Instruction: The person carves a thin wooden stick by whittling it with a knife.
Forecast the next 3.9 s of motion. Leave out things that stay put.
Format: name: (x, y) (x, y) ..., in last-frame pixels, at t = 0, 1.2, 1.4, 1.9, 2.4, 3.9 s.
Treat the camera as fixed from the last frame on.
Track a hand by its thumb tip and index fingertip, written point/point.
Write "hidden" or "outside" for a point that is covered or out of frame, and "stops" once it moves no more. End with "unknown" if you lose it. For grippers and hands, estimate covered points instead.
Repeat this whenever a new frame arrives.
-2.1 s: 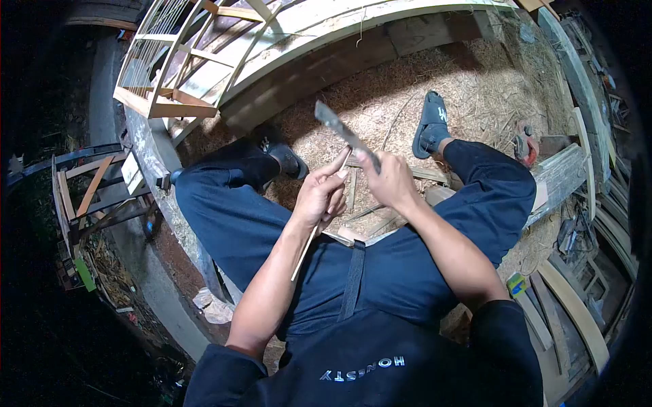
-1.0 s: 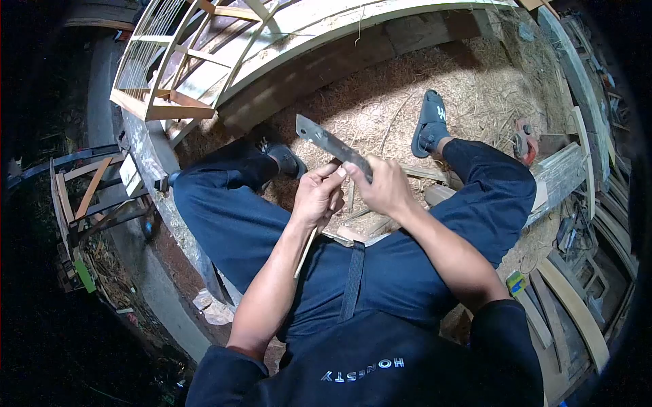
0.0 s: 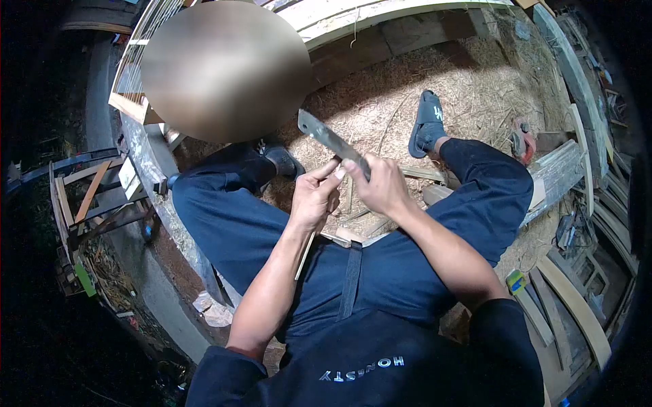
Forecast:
flat steel knife with a hole in the blade: (339, 147) (352, 136) (344, 145) (332, 156) (334, 153) (345, 145)
left hand: (345, 172)/(342, 155) (343, 174)/(344, 155) (342, 175)/(343, 158) (339, 175)/(349, 168) (337, 174)/(346, 156) (334, 174)/(347, 172)
right hand: (348, 160)/(368, 181) (363, 154)/(376, 165) (353, 161)/(358, 140) (350, 175)/(341, 146) (347, 177)/(337, 149) (354, 171)/(350, 144)

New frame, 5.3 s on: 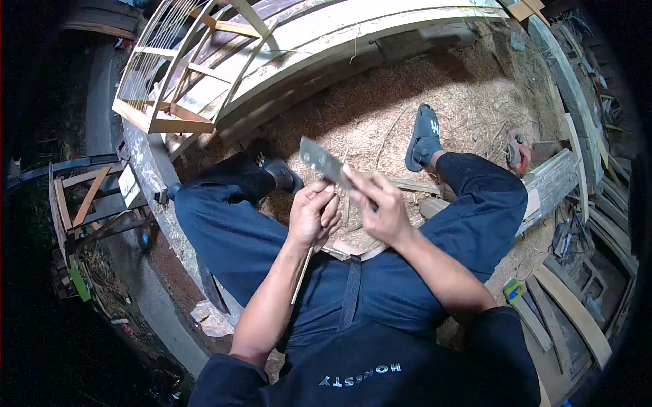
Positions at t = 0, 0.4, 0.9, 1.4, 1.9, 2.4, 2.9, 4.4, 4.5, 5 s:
flat steel knife with a hole in the blade: (340, 174) (359, 146) (348, 151) (348, 158) (356, 147) (366, 146) (575, 220) (585, 359) (583, 360) (577, 344)
thin wooden stick: (317, 237) (322, 230) (322, 227) (321, 232) (322, 229) (329, 224) (515, 262) (554, 368) (553, 371) (541, 358)
left hand: (331, 185)/(344, 176) (338, 194)/(346, 171) (335, 182)/(342, 161) (333, 185)/(343, 188) (334, 186)/(347, 163) (349, 173)/(353, 150) (563, 230)/(561, 202) (573, 355)/(569, 355) (572, 358)/(567, 359) (564, 343)/(562, 339)
right hand: (353, 192)/(347, 166) (371, 169)/(369, 146) (369, 178)/(362, 154) (365, 179)/(360, 155) (372, 176)/(365, 157) (383, 179)/(382, 152) (560, 258)/(577, 232) (567, 376)/(581, 365) (565, 377)/(579, 366) (559, 365)/(571, 351)

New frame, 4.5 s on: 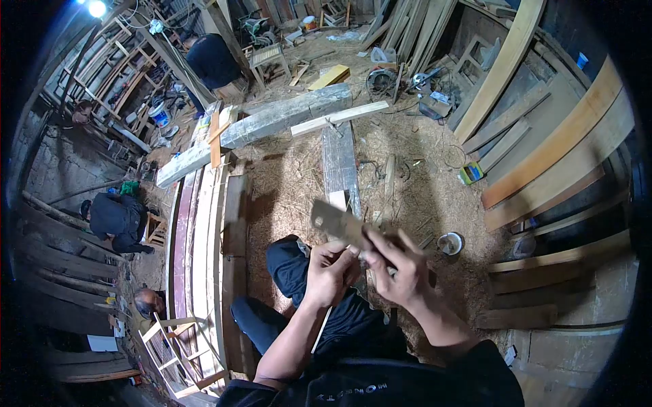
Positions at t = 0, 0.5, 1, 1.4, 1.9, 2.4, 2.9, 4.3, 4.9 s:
flat steel knife with a hole in the blade: (354, 231) (343, 239) (342, 247) (339, 248) (327, 259) (283, 279) (250, 316) (336, 271) (344, 263)
thin wooden stick: (343, 279) (334, 288) (333, 292) (334, 290) (321, 302) (266, 334) (251, 346) (330, 300) (328, 299)
left hand: (356, 243)/(364, 244) (340, 256)/(349, 250) (340, 261)/(348, 251) (341, 259)/(347, 246) (328, 269)/(333, 255) (265, 307)/(267, 284) (248, 322)/(254, 307) (335, 273)/(340, 276) (334, 272)/(338, 275)
right hand: (369, 253)/(368, 228) (359, 260)/(359, 239) (357, 265)/(356, 246) (354, 265)/(353, 248) (342, 275)/(341, 258) (297, 311)/(291, 300) (264, 334)/(260, 315) (346, 277)/(343, 267) (352, 271)/(349, 261)

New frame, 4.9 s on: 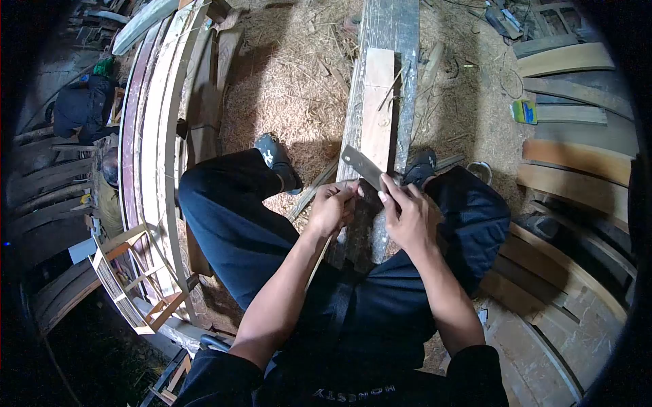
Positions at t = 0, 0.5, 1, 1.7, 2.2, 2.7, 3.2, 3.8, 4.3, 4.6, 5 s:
flat steel knife with a hole in the blade: (374, 176) (371, 180) (375, 177) (390, 187) (379, 180) (375, 183) (371, 184) (377, 185) (437, 174) (407, 146) (366, 206)
thin wooden stick: (332, 234) (333, 236) (312, 235) (287, 173) (299, 177) (306, 180) (304, 179) (306, 183) (264, 173) (216, 210) (183, 282)
left hand: (351, 186)/(358, 195) (355, 184)/(364, 195) (343, 186)/(359, 182) (345, 159)/(352, 155) (349, 165)/(356, 160) (350, 168)/(347, 175) (350, 169)/(346, 176) (351, 171)/(346, 179) (299, 155)/(314, 176) (232, 189)/(271, 207) (197, 265)/(234, 262)
right hand: (386, 196)/(384, 175) (388, 199)/(384, 177) (389, 198)/(391, 180) (381, 210)/(376, 199) (379, 216)/(389, 191) (379, 217)/(384, 202) (378, 220)/(382, 202) (377, 222)/(383, 202) (406, 190)/(402, 194) (369, 184)/(355, 172) (304, 253)/(297, 261)

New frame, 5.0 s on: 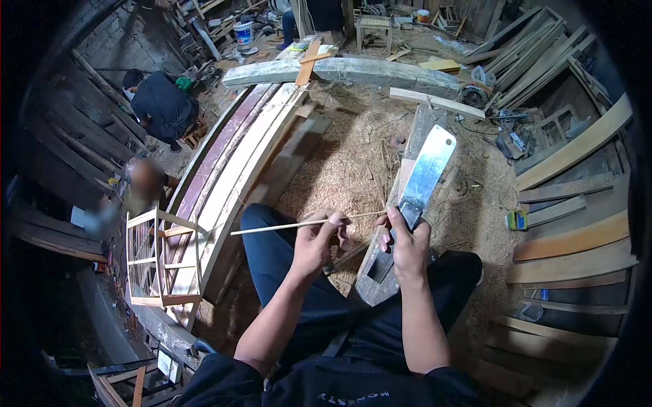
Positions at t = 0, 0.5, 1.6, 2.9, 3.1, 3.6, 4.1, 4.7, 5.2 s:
flat steel knife with a hole in the blade: (417, 191) (442, 208) (341, 244) (350, 240) (352, 240) (362, 228) (347, 234) (298, 241) (266, 247)
thin wooden stick: (311, 223) (356, 234) (336, 262) (339, 265) (337, 267) (337, 268) (329, 267) (295, 274) (258, 296)
left hand: (331, 213)/(345, 223) (304, 226)/(308, 231) (343, 254)/(350, 255) (345, 255)/(354, 257) (346, 256)/(353, 264) (343, 255)/(353, 252) (338, 254)/(345, 246) (298, 261)/(307, 251) (259, 282)/(268, 269)
right hand: (393, 209)/(385, 217) (421, 220)/(415, 226) (355, 263)/(351, 238) (361, 263)/(358, 239) (367, 260)/(365, 235) (373, 250)/(375, 224) (365, 253)/(366, 227) (322, 264)/(312, 240) (285, 268)/(277, 243)

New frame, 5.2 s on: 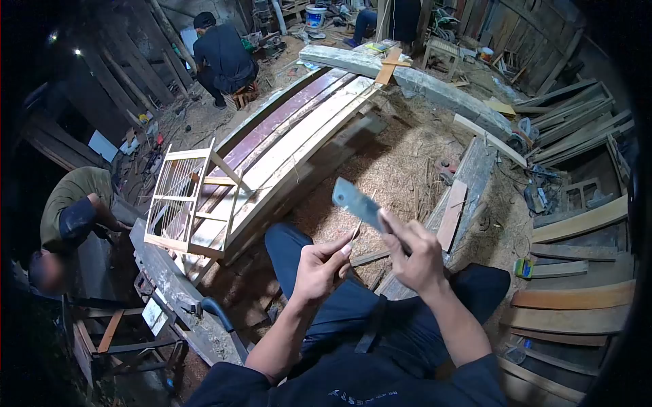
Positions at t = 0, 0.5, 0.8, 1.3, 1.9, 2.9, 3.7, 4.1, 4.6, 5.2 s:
flat steel knife with a hole in the blade: (372, 214) (347, 218) (329, 231) (306, 248) (276, 241) (290, 212) (265, 194) (244, 228) (262, 274) (275, 276)
thin wooden stick: (339, 261) (320, 262) (313, 261) (307, 268) (278, 269) (289, 268) (255, 258) (250, 266) (264, 259) (284, 259)
left hand: (349, 247)/(357, 236) (328, 245)/(336, 232) (321, 246)/(332, 239) (310, 257)/(317, 264) (282, 267)/(287, 275) (291, 269)/(289, 256) (257, 284)/(262, 271) (251, 288)/(251, 268) (272, 288)/(270, 271) (288, 289)/(292, 289)
right hand: (385, 238)/(385, 212) (361, 244)/(360, 216) (347, 254)/(343, 226) (333, 267)/(319, 241) (303, 256)/(284, 230) (315, 223)/(298, 201) (249, 216)/(251, 204) (253, 245)/(240, 222) (286, 281)/(261, 266) (299, 284)/(273, 267)

